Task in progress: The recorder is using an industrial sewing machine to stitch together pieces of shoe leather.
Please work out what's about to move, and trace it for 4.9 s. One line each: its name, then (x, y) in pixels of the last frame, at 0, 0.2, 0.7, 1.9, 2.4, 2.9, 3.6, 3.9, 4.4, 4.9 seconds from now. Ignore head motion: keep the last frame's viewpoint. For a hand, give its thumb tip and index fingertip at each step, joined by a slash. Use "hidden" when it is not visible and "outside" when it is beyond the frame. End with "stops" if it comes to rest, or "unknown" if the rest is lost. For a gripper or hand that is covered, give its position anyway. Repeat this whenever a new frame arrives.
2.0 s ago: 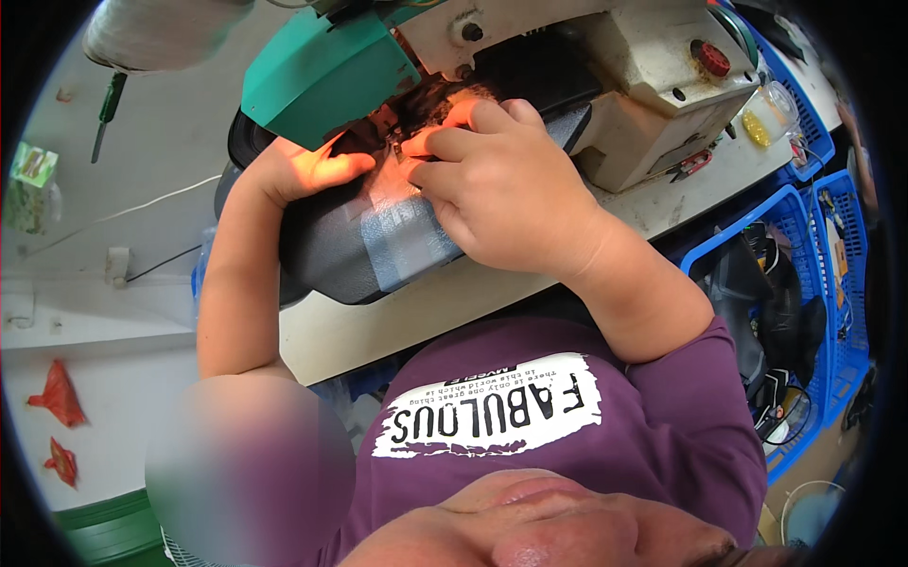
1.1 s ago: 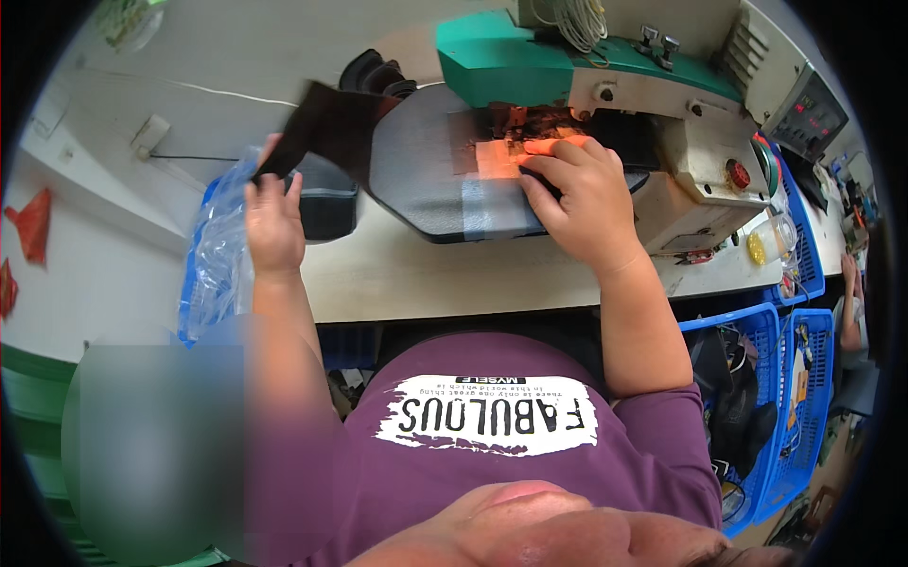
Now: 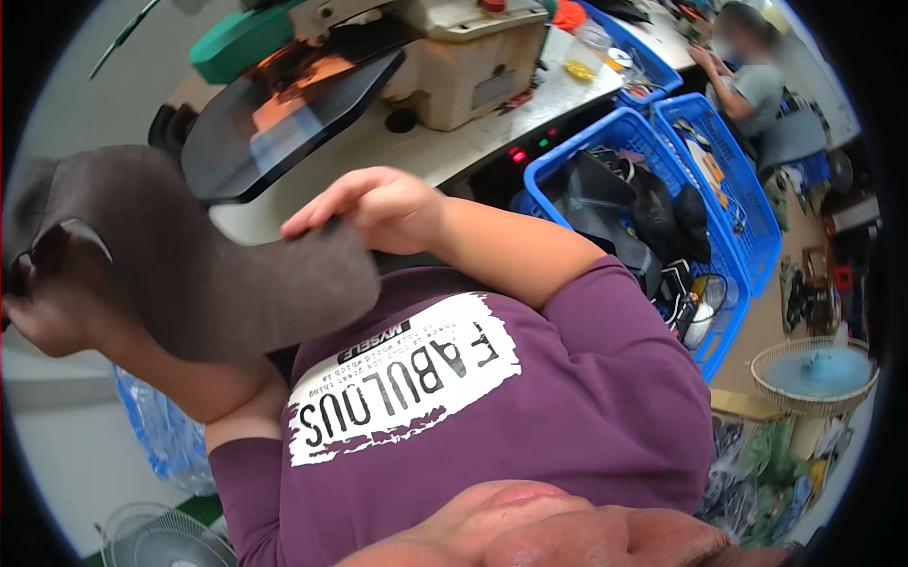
black leather shoe upper: (191, 276) (325, 157) (738, 142) (594, 167) (577, 165) (589, 174) (512, 145) stops
black leather shoe upper: (169, 217) (169, 217) (169, 217) (169, 217) (169, 217) (169, 217) (169, 217) (143, 224) (159, 277) (147, 224)
left hand: (16, 286)/(19, 226) (58, 192)/(73, 150) (366, 184)/(351, 183) (340, 262)/(333, 262) (339, 261)/(332, 262) (198, 289)/(204, 285) (180, 235)/(159, 235) (160, 245)/(141, 246) (186, 334)/(166, 324) (155, 263)/(154, 256)
right hand: (362, 224)/(306, 214) (513, 122)/(485, 104) (784, 178)/(788, 167) (616, 186)/(625, 174) (597, 182)/(605, 161) (575, 191)/(599, 162) (638, 143)/(654, 132) (549, 74)/(557, 50) (402, 146)/(384, 136) (405, 164)/(381, 152)

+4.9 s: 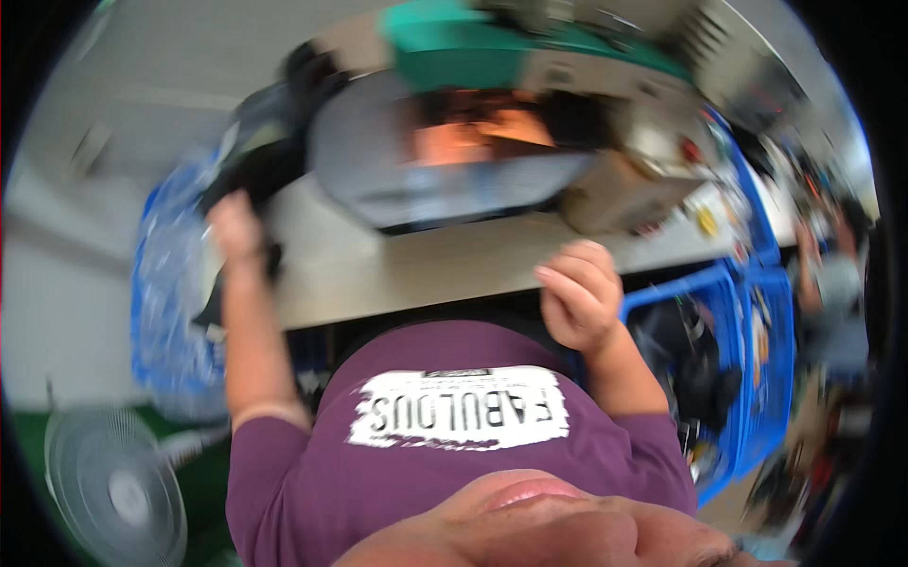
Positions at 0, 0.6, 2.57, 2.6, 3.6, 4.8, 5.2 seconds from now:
black leather shoe upper: (255, 177) (372, 143) (346, 176) (345, 174) (321, 166) (424, 264) (447, 260)
left hand: (239, 199)/(240, 189) (359, 219)/(397, 178) (422, 142)/(417, 122) (421, 140)/(414, 125) (354, 111)/(380, 96) (438, 160)/(434, 134) (444, 159)/(430, 146)
right hand: (548, 281)/(540, 268) (462, 233)/(430, 186) (467, 224)/(478, 180) (465, 226)/(478, 180) (460, 227)/(470, 183) (479, 307)/(472, 273) (522, 310)/(524, 293)

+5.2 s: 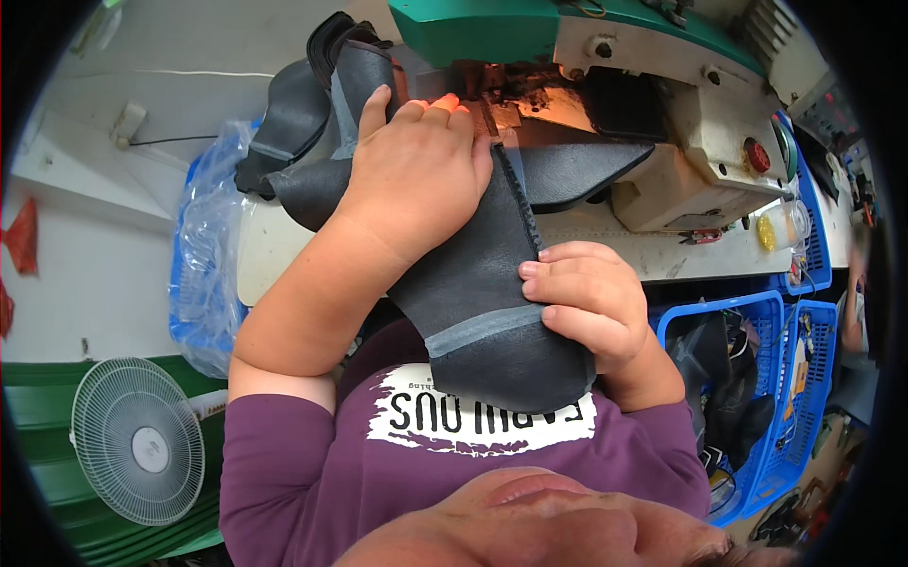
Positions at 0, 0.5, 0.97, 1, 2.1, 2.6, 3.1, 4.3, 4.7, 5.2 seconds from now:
black leather shoe upper: (461, 262) (498, 236) (470, 184) (467, 180) (404, 134) (434, 129) (373, 70) (411, 162) (405, 151) (418, 138)
left hand: (471, 140)/(457, 125) (475, 143)/(457, 132) (450, 104)/(434, 84) (447, 100)/(434, 82) (404, 54)/(411, 52) (446, 136)/(438, 72) (442, 94)/(462, 51) (471, 156)/(467, 119) (468, 148)/(470, 112) (457, 142)/(446, 89)
right hand: (541, 326)/(545, 308) (581, 307)/(587, 273) (570, 250)/(572, 232) (569, 247)/(568, 228) (483, 193)/(497, 140) (481, 193)/(495, 147) (486, 199)/(497, 152) (543, 220)/(511, 198) (543, 223)/(513, 206) (536, 205)/(508, 177)

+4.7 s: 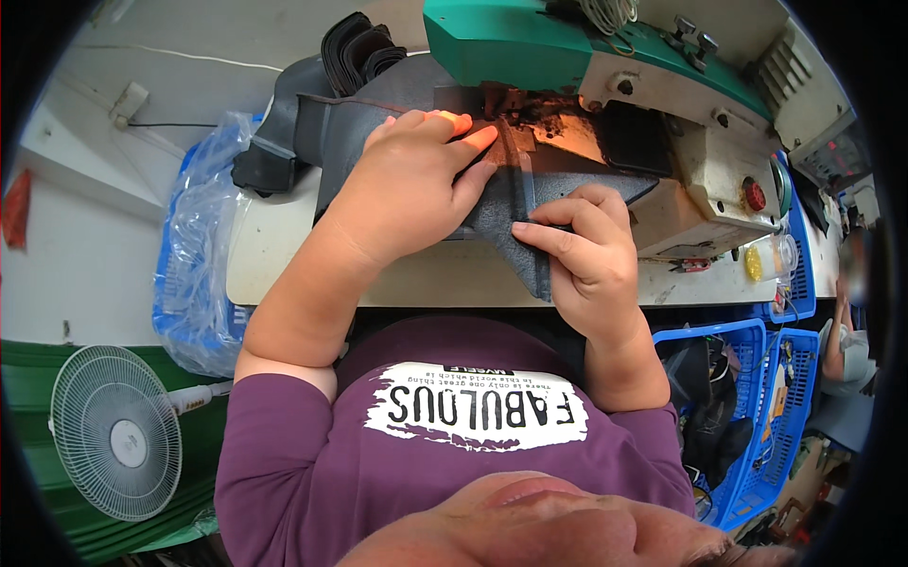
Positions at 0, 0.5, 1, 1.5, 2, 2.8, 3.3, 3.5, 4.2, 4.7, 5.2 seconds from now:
black leather shoe upper: (418, 163) (434, 152) (380, 121) (386, 108) (394, 97) (427, 105) (384, 106) (266, 139) (355, 380) (781, 469) (683, 404)
left hand: (481, 166)/(485, 130) (469, 159)/(462, 104) (463, 104)/(458, 89) (479, 138)/(459, 92) (478, 139)/(475, 101) (440, 95)/(458, 84) (324, 150)/(371, 125) (140, 189)/(161, 151) (106, 142)/(102, 137) (491, 342)/(529, 323) (474, 331)/(505, 311)
right hand: (547, 246)/(522, 228) (542, 228)/(518, 199) (540, 170)/(521, 150) (532, 171)/(518, 154) (528, 172)/(520, 161) (526, 174)/(516, 162) (540, 161)/(526, 148) (529, 187)/(518, 167) (523, 312)/(496, 273) unknown

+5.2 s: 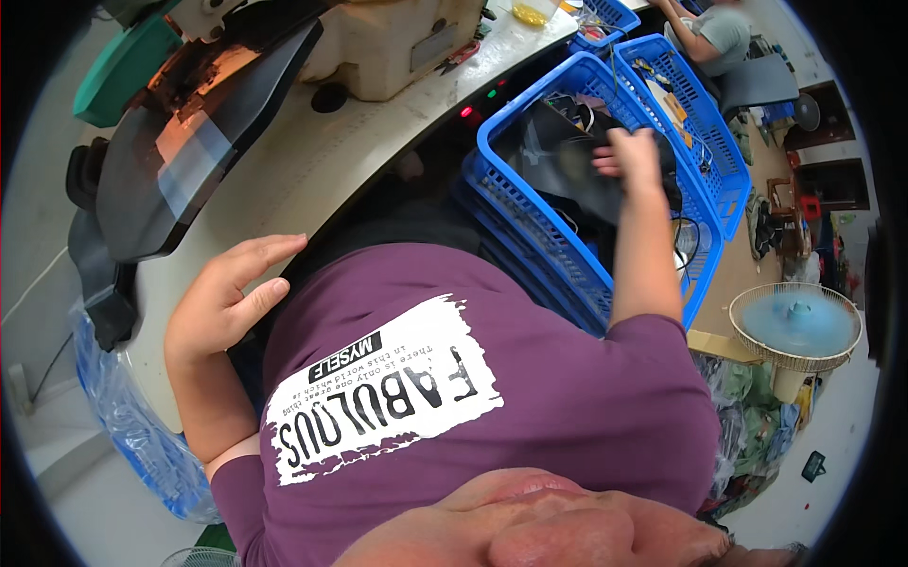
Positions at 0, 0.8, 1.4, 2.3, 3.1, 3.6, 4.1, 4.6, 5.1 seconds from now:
black leather shoe upper: (575, 167) (558, 154) (548, 151) (535, 132) stops
black leather shoe upper: (99, 272) (99, 272) (99, 272) (105, 264) (111, 276) (124, 268) (129, 252) (125, 246) (109, 222)
left hand: (284, 287)/(300, 245) (295, 278)/(308, 251) (197, 319)/(203, 292) (100, 195)/(105, 195) (209, 253)/(202, 262) (189, 212)/(173, 160) (204, 187)/(180, 143) (207, 174)/(182, 138) (186, 149)/(168, 145)
right hand: (610, 131)/(646, 135) (549, 139)/(557, 112) (548, 145)/(571, 117) (584, 98)/(608, 77) (264, 174)/(205, 173) (249, 179)/(198, 151) (255, 164)/(202, 132) (256, 159)/(211, 132) (243, 181)/(219, 139)

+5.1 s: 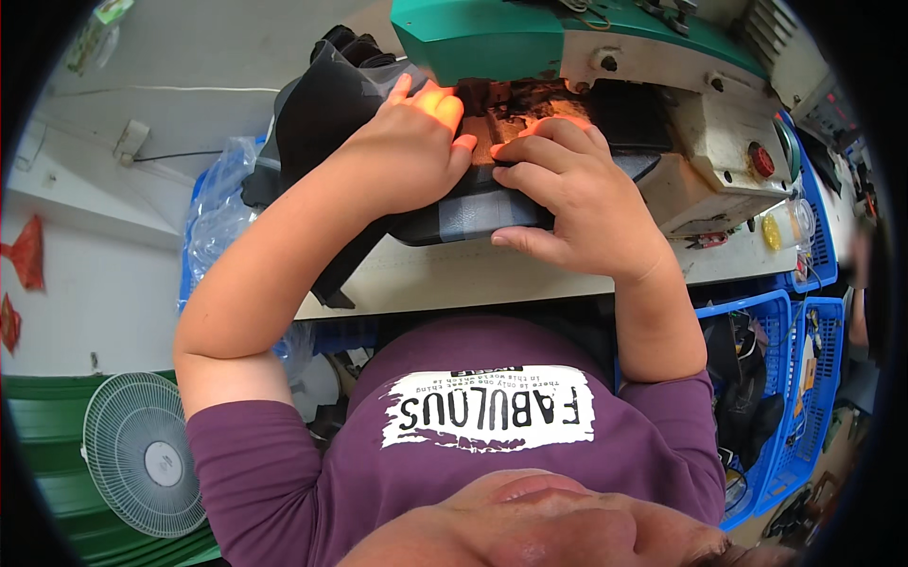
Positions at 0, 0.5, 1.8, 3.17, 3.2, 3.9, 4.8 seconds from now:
black leather shoe upper: (348, 149) (331, 118) (451, 294) (522, 246) (525, 243) (466, 180) (434, 170)
left hand: (462, 146)/(444, 122) (466, 77)/(481, 65) (468, 171)/(462, 132) (495, 153)/(469, 145) (493, 160)/(468, 149) (442, 112)/(437, 90) (429, 117)/(416, 101)
right hand: (505, 237)/(511, 180) (506, 232)/(516, 180) (516, 299)/(494, 278) (610, 283)/(611, 253) (610, 279)/(611, 249) (554, 221)/(548, 212) (519, 187)/(524, 164)

